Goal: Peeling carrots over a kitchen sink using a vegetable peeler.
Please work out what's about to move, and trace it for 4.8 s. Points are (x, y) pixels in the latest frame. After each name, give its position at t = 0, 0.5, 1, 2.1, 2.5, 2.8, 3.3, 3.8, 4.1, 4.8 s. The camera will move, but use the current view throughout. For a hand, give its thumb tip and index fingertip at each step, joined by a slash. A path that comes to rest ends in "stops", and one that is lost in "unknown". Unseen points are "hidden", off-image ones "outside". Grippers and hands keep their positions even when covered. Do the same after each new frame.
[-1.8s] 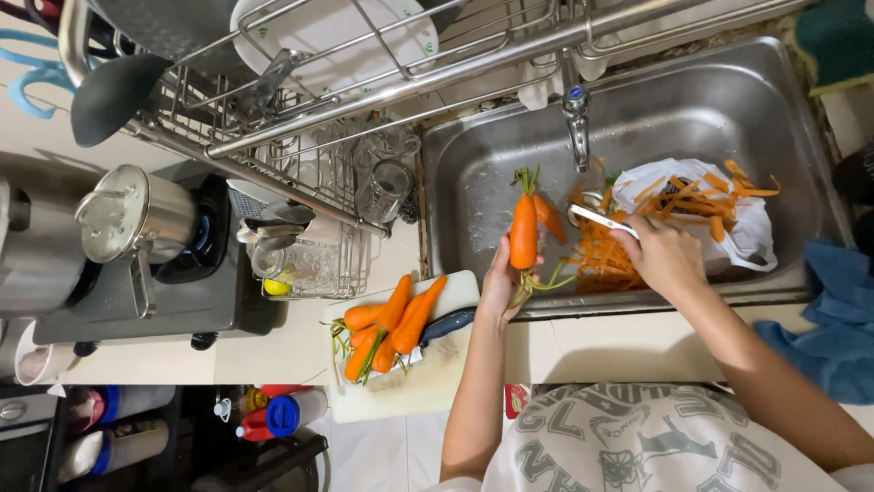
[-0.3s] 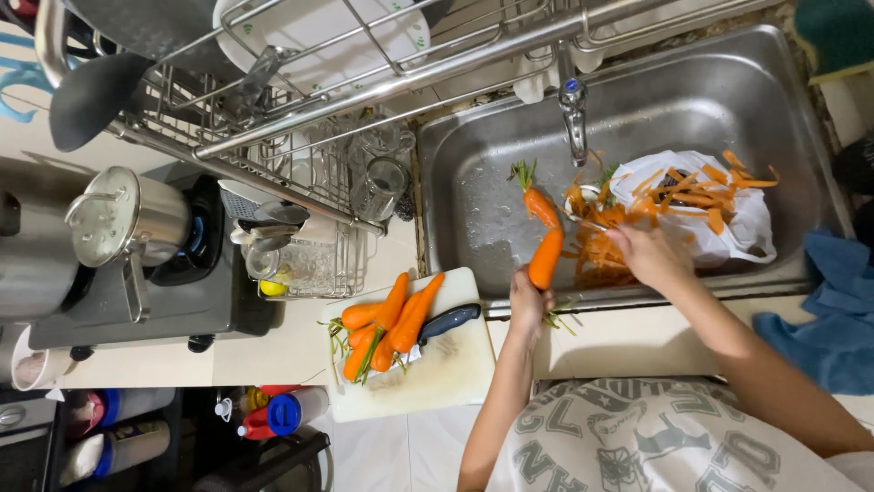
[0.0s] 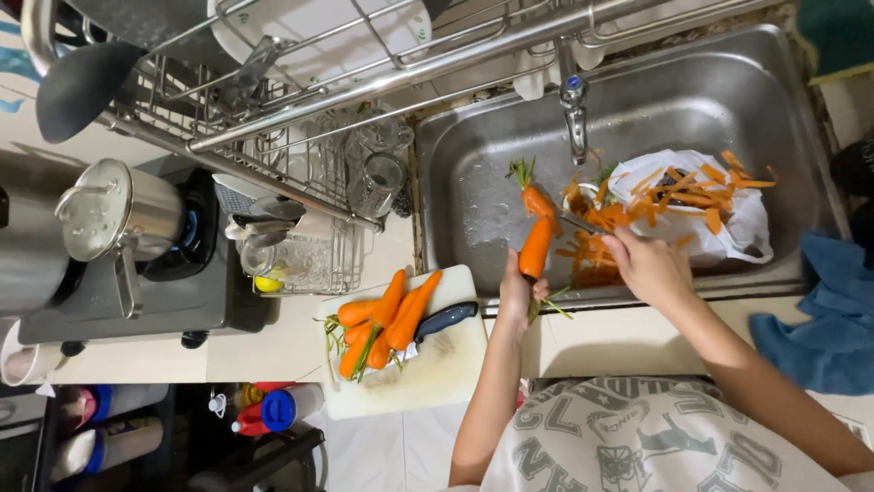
metal vegetable peeler: (584, 225) (552, 264) (587, 219) (589, 228) (555, 262) (556, 253) (551, 263) (592, 230) (557, 263) (587, 232)
left hand: (513, 251)/(534, 256) (518, 252)/(540, 257) (516, 261)/(535, 261) (517, 251)/(548, 257) (515, 255)/(550, 262) (530, 249)/(560, 254) (524, 261)/(536, 257) (514, 241)/(543, 253) (525, 246)/(552, 254) (525, 246)/(561, 266)
right hand: (610, 239)/(612, 236) (575, 269)/(583, 272) (606, 233)/(613, 230) (598, 243)/(604, 241) (575, 268)/(582, 266) (578, 261)/(584, 258) (572, 263)/(578, 258) (602, 240)/(609, 238) (581, 269)/(588, 266) (598, 248)/(604, 249)

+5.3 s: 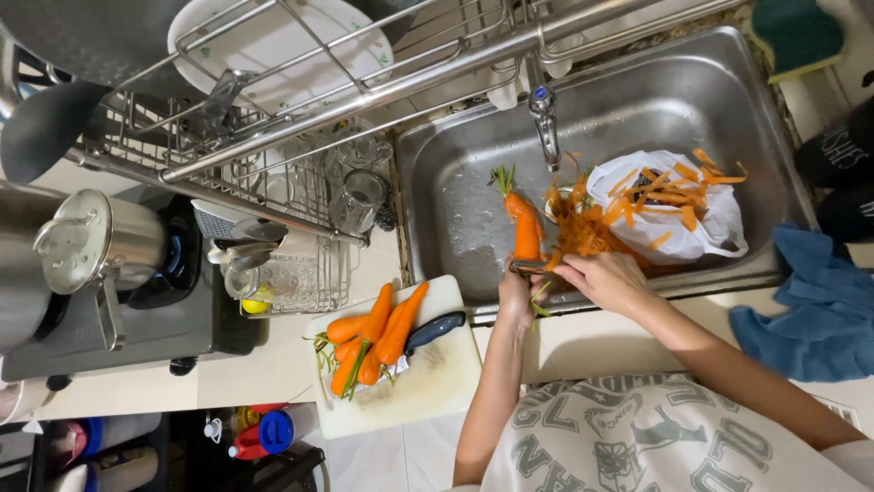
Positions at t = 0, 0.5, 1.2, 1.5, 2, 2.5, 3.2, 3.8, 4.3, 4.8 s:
carrot with green stem: (527, 239) (530, 254) (529, 240) (539, 261) (526, 248) (536, 263) (528, 257) (517, 254) (520, 254) (504, 273)
metal vegetable peeler: (538, 268) (563, 232) (538, 268) (575, 226) (537, 272) (574, 226) (544, 260) (545, 261) (531, 274) (580, 227)
left hand: (509, 254)/(538, 267) (512, 259)/(538, 277) (508, 250)/(541, 262) (518, 265)/(548, 279) (504, 254)/(537, 277) (513, 266)/(541, 281) (511, 255)/(544, 272) (492, 253)/(540, 275) (502, 256)/(530, 278) (488, 269)/(519, 284)
right hand: (558, 272)/(565, 264) (567, 249)/(573, 250) (560, 271)/(571, 275) (587, 238)/(592, 240) (559, 279)/(563, 271) (587, 238)/(593, 236) (564, 270)/(568, 263) (566, 271)/(574, 268) (551, 275)/(563, 273) (599, 238)/(610, 238)

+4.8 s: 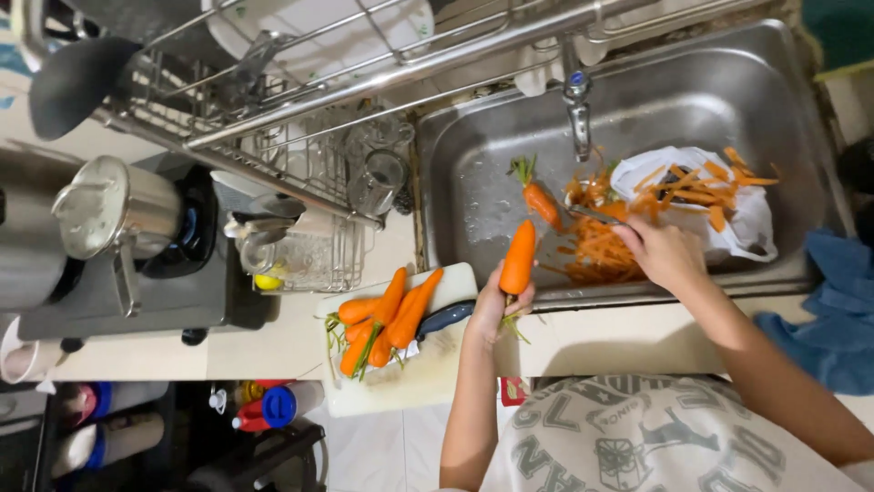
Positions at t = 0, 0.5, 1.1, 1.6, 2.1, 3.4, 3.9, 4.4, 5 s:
carrot with green stem: (518, 258) (350, 298) (377, 263) stops
carrot with green stem: (541, 204) (541, 204) (541, 204) (543, 203) (516, 196) (634, 198) (600, 218) (545, 208) (548, 215)
metal vegetable peeler: (597, 216) (580, 238) (582, 240) (603, 217) (604, 217) (663, 173) (616, 191) (579, 217) (553, 246)
left hand: (501, 253)/(532, 270) (353, 309)/(342, 299) (358, 282)/(360, 268) (536, 207)/(542, 203) (523, 200)/(506, 188) (551, 249)/(568, 219) (585, 220)/(592, 219) (533, 216)/(557, 218) (526, 229)/(543, 228)
right hand: (616, 228)/(627, 229) (606, 252)/(618, 251) (605, 252)/(614, 247) (617, 235)/(625, 224) (617, 236)/(624, 224) (621, 206)/(641, 195) (595, 222)/(609, 227) (602, 236)/(597, 231) (575, 254)/(581, 248)

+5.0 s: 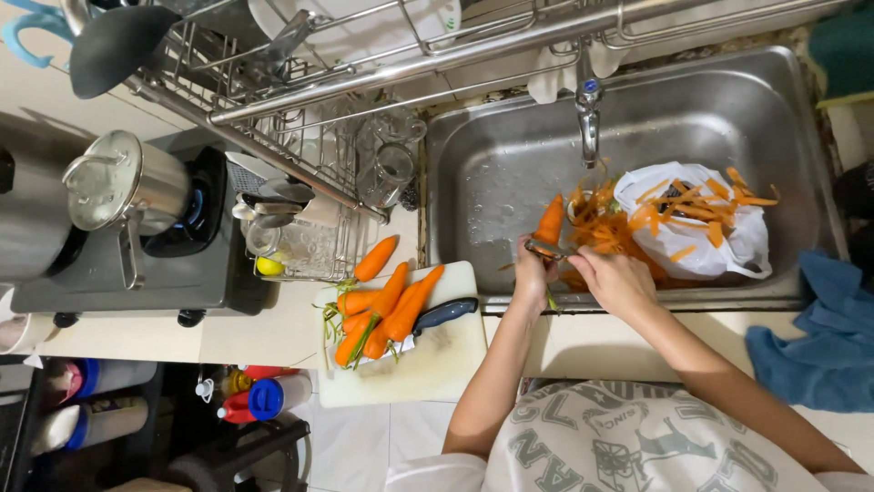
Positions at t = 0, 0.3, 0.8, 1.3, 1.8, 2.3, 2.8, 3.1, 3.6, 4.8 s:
carrot with green stem: (549, 224) (543, 255) (532, 246) (540, 258) (535, 235) (544, 253) (537, 233) (541, 246) (546, 235) (546, 246)
metal vegetable peeler: (552, 253) (566, 240) (583, 242) (571, 237) (545, 261) (595, 219) (548, 265) (594, 223) (549, 263) (587, 219)
left hand: (526, 236)/(543, 237) (519, 255)/(542, 257) (504, 244)/(542, 256) (519, 254)/(539, 264) (511, 241)/(536, 253) (520, 257)/(537, 271) (514, 248)/(535, 250) (519, 249)/(542, 253) (523, 245)/(545, 250) (527, 244)/(548, 259)
right hand: (573, 261)/(579, 257) (576, 250)/(576, 258) (591, 254)/(591, 259) (581, 253)/(581, 254) (565, 272)/(570, 266) (609, 236)/(607, 237) (566, 275)/(570, 268) (606, 234)/(612, 231) (569, 269)/(572, 262) (604, 230)/(607, 241)

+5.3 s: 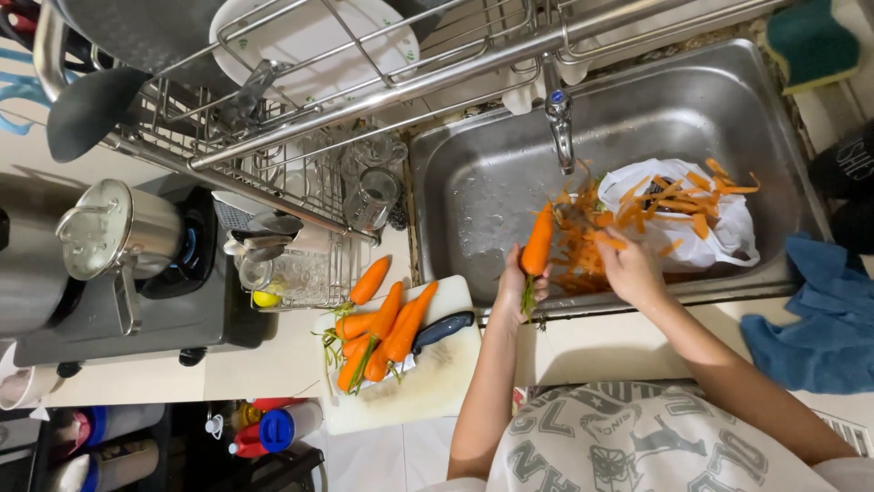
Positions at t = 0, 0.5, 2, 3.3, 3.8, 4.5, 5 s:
carrot with green stem: (537, 242) (546, 255) (534, 240) (551, 226) (538, 237) (553, 247) (547, 237)
metal vegetable peeler: (584, 227) (569, 228) (586, 226) (559, 259) (592, 222) (587, 216) (562, 255)
right hand: (593, 240)/(593, 237) (582, 241)/(591, 251) (599, 243)/(603, 244) (578, 265)/(584, 265) (603, 236)/(610, 235) (608, 228)/(617, 236) (580, 267)/(584, 262)

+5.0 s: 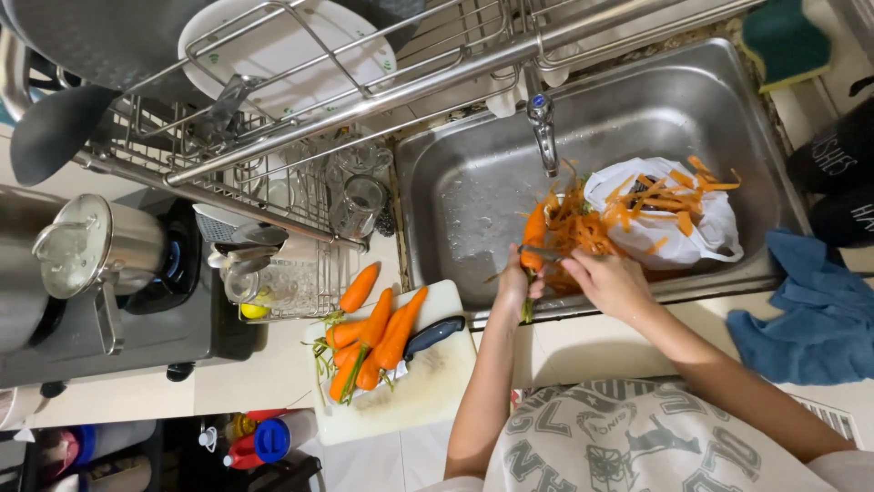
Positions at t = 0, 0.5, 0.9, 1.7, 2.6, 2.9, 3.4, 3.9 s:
carrot with green stem: (534, 236) (524, 240) (534, 232) (544, 258) (506, 228) (515, 225) (532, 256) (526, 261)
metal vegetable peeler: (549, 254) (582, 202) (542, 260) (575, 231) (725, 206) (671, 176) (468, 198) hidden
left hand: (511, 246)/(541, 263) (504, 247)/(537, 260) (515, 250)/(539, 259) (521, 252)/(540, 268) (518, 240)/(513, 230) (526, 245)/(513, 231) (525, 287)/(511, 251) (530, 282)/(516, 266)
right hand: (566, 266)/(571, 260) (589, 222)/(594, 217) (559, 268)/(564, 259) (574, 243)/(578, 248) (718, 211)/(733, 200) (670, 194)/(668, 177) (494, 197)/(480, 192) (290, 296)/(287, 292)

